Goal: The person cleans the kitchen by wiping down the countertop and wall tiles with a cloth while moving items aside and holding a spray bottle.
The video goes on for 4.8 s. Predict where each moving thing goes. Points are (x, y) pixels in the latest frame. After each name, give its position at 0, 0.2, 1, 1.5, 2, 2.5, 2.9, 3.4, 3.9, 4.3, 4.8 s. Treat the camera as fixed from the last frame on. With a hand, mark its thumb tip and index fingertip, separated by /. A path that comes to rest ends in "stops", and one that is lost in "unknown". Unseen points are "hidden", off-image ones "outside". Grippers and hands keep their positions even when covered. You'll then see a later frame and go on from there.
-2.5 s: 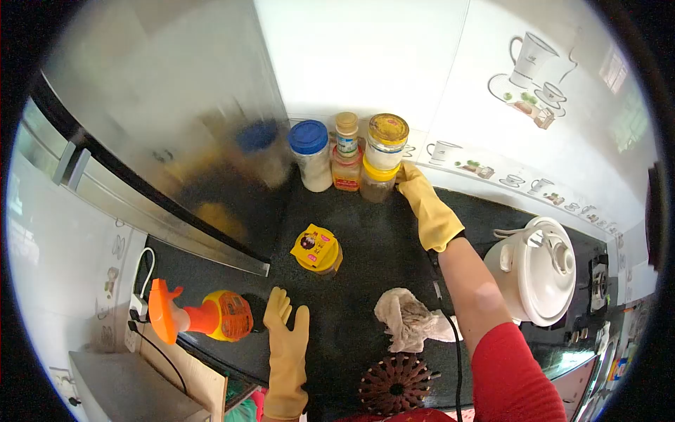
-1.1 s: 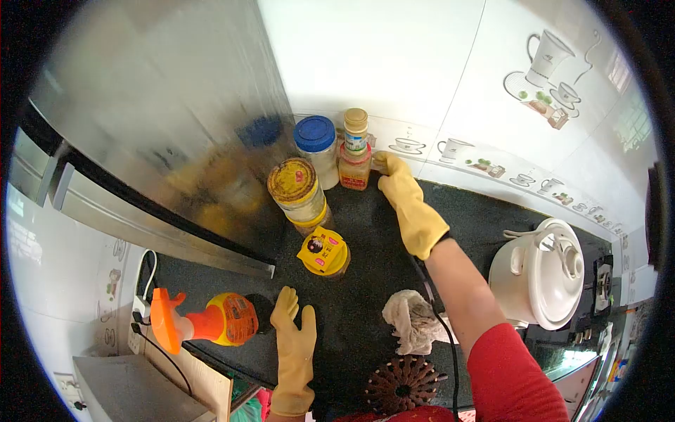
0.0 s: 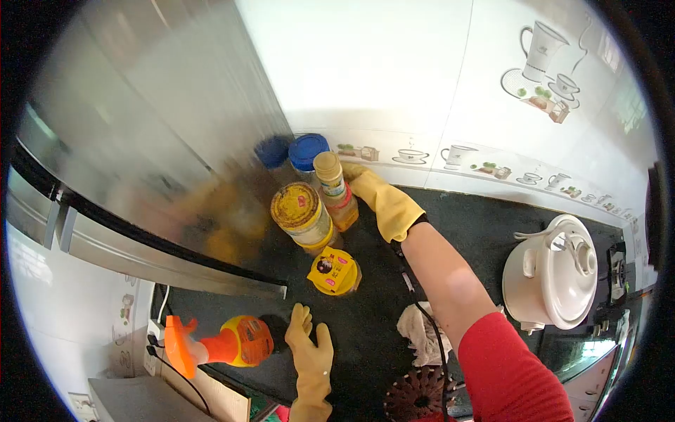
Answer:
orange spray bottle: (227, 344) (227, 344) (227, 344) (227, 344) (227, 339) (376, 353) (434, 302) (243, 377) (226, 349) stops
white cleaning cloth: (422, 333) (422, 333) (422, 333) (426, 345) (444, 344) (466, 355) (499, 359) (531, 91) (419, 154) outside (392, 162)
red-lidded jar with small bottle stacked on top: (335, 194) (335, 223) stops
blue-lidded jar: (309, 158) (308, 162) (302, 191) stops
left hand: (323, 325)/(298, 305) (324, 325)/(298, 304) (323, 323)/(300, 302) (315, 344)/(299, 327) (228, 339)/(189, 310) (418, 358)/(409, 323) (486, 286)/(473, 253) (247, 386)/(210, 347) (224, 343)/(196, 317) (223, 339)/(191, 312) (228, 342)/(202, 318)
right hand: (344, 184)/(327, 162) (338, 190)/(321, 167) (351, 209)/(336, 186) (410, 351)/(403, 323) (417, 337)/(412, 320) (430, 351)/(431, 332) (471, 348)/(474, 338) (532, 77)/(533, 39) (412, 162)/(398, 152) outside (396, 169)/(380, 161)

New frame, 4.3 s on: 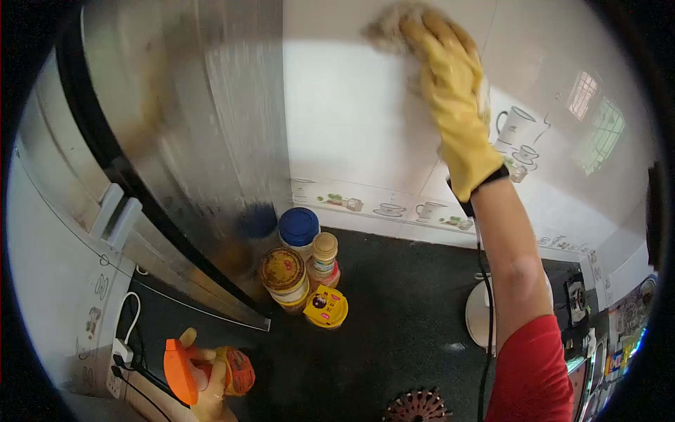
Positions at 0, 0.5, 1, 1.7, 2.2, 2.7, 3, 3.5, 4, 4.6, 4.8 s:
orange spray bottle: (213, 372) (214, 374) (192, 338) hidden hidden hidden (434, 367) hidden (574, 240) (173, 388) (166, 363)
white cleaning cloth: (406, 34) (379, 212) (346, 94) hidden hidden outside (556, 36) (580, 98) (623, 119) hidden hidden
right hand: (426, 63)/(406, 37) (376, 220)/(363, 211) (350, 106)/(322, 76) unknown

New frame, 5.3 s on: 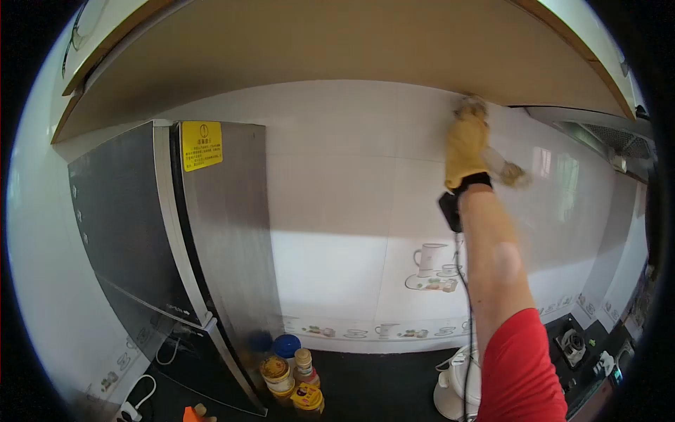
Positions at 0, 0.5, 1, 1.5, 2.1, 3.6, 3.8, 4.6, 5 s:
white cleaning cloth: (477, 118) (388, 130) (378, 134) (402, 126) (453, 103) hidden (315, 168) (293, 183) (337, 200)
right hand: (449, 117)/(453, 100) (404, 127)/(400, 100) (389, 138)/(389, 115) (410, 134)/(405, 113) (443, 105)/(446, 93) unknown

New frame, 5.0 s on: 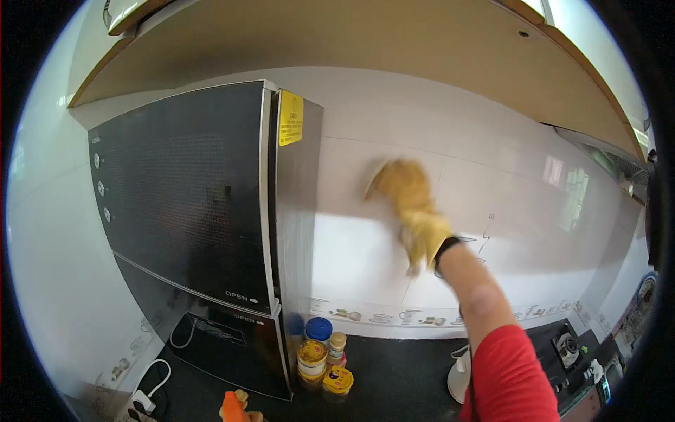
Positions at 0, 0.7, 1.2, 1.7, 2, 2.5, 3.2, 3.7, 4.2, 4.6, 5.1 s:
orange spray bottle: (233, 408) (245, 419) (244, 416) (242, 415) (248, 416) (237, 410) (259, 411) outside (233, 418) hidden hidden
white cleaning cloth: (388, 190) (427, 238) (450, 251) (511, 165) (457, 258) (434, 215) (535, 191) (489, 291) (516, 232) (500, 274) (521, 156)
left hand: (259, 419)/(232, 396) (252, 412)/(222, 389) (249, 408)/(220, 386) (243, 404)/(215, 384) (247, 403)/(217, 382) (241, 399)/(213, 380) (258, 396)/(238, 373) (227, 398)/(196, 378) (222, 398)/(193, 380) (278, 375)/(248, 354) (310, 360)/(283, 337)
right hand: (387, 198)/(374, 185) (432, 234)/(426, 222) (453, 247)/(452, 239) (502, 182)/(508, 164) (459, 262)/(454, 250) (445, 217)/(448, 200) (530, 206)/(532, 192) (497, 293)/(490, 286) (520, 233)/(518, 227) (503, 275)/(497, 268) (518, 160)/(523, 145)

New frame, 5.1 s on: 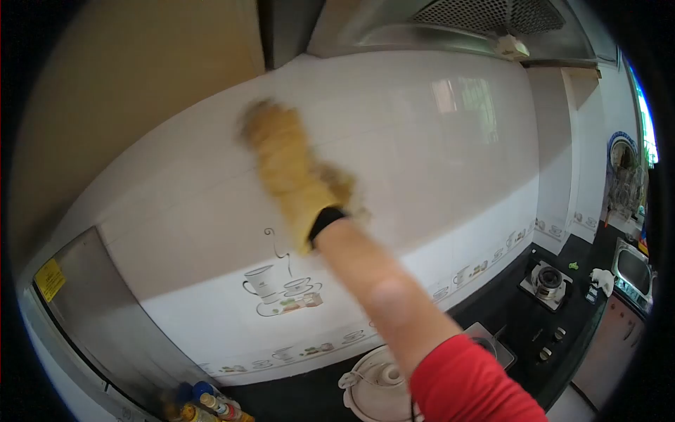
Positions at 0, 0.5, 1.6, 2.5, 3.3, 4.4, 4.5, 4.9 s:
white cleaning cloth: (269, 129) (360, 68) (296, 113) (188, 307) (278, 375) (293, 371) (300, 372) (259, 378)
left hand: (199, 420)/(173, 405) outside/(171, 409) outside outside outside outside stops
right hand: (267, 137)/(262, 114) (338, 80)/(343, 60) (297, 127)/(290, 105) (188, 301)/(182, 298) (283, 375)/(271, 372) (297, 374)/(287, 366) (297, 373)/(291, 366) (264, 378)/(258, 375)

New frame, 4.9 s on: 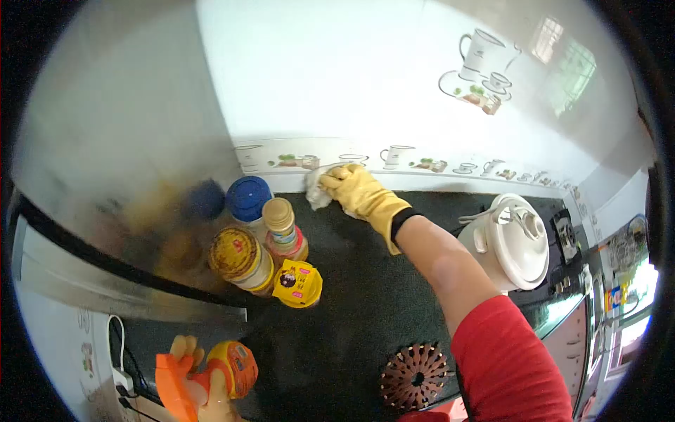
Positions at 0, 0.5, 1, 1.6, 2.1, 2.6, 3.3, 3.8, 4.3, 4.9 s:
orange spray bottle: (211, 379) (201, 377) (216, 365) (225, 353) (209, 359) (208, 358) (203, 356) (233, 370) (381, 321) (357, 346)
white cleaning cloth: (325, 187) (408, 201) (376, 192) (332, 202) (401, 197) (320, 204) (363, 227) (310, 205) (431, 243) (423, 228)
left hand: (217, 372)/(170, 341) (212, 369)/(169, 334) (220, 364)/(181, 325) (214, 353)/(185, 328) (204, 355)/(165, 325) (210, 356)/(177, 325) (213, 355)/(173, 329) (234, 371)/(189, 337) (392, 285)/(379, 256) (370, 326)/(346, 287)
right hand: (334, 188)/(324, 181) (426, 189)/(431, 181) (403, 177)/(401, 173) (372, 172)/(374, 173) (432, 185)/(436, 188) (318, 193)/(321, 190) (355, 239)/(349, 227) (301, 218)/(294, 213) (425, 260)/(428, 246) (419, 235)/(415, 224)

